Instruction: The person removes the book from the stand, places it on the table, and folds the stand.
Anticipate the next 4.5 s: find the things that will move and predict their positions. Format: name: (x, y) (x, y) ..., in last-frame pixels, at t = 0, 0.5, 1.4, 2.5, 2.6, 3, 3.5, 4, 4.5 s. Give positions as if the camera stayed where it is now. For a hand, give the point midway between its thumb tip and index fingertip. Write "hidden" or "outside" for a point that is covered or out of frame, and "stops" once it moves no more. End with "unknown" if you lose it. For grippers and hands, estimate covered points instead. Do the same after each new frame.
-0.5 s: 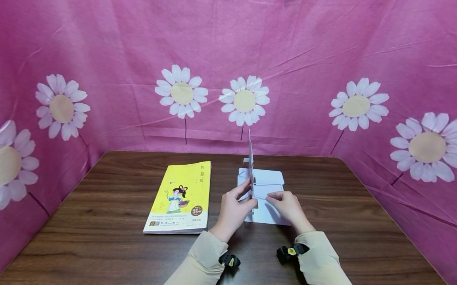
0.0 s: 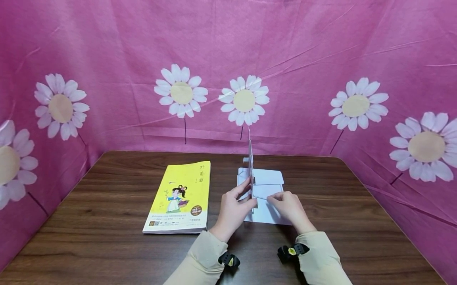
white folding book stand with unicorn print: (257, 186) (257, 186) (258, 186) (265, 180) (266, 180) (270, 181) (274, 183) (277, 186) (277, 189)
left hand: (258, 189) (260, 188) (263, 189) (272, 199) (273, 199) (275, 205) (278, 209) (278, 211) (278, 216)
right hand: (274, 201) (272, 203) (277, 182) (284, 172) (284, 170) (298, 172) (309, 174) (312, 180) (314, 188)

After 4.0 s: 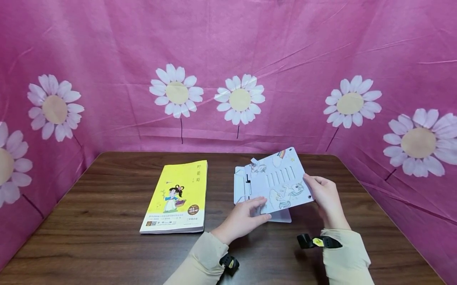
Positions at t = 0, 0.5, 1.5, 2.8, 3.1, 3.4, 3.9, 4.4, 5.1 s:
left hand: (274, 209) (275, 213) (275, 221) (274, 217) (269, 209) (261, 200) (251, 197) (254, 202) (257, 206)
right hand: (308, 178) (310, 185) (312, 197) (310, 203) stops

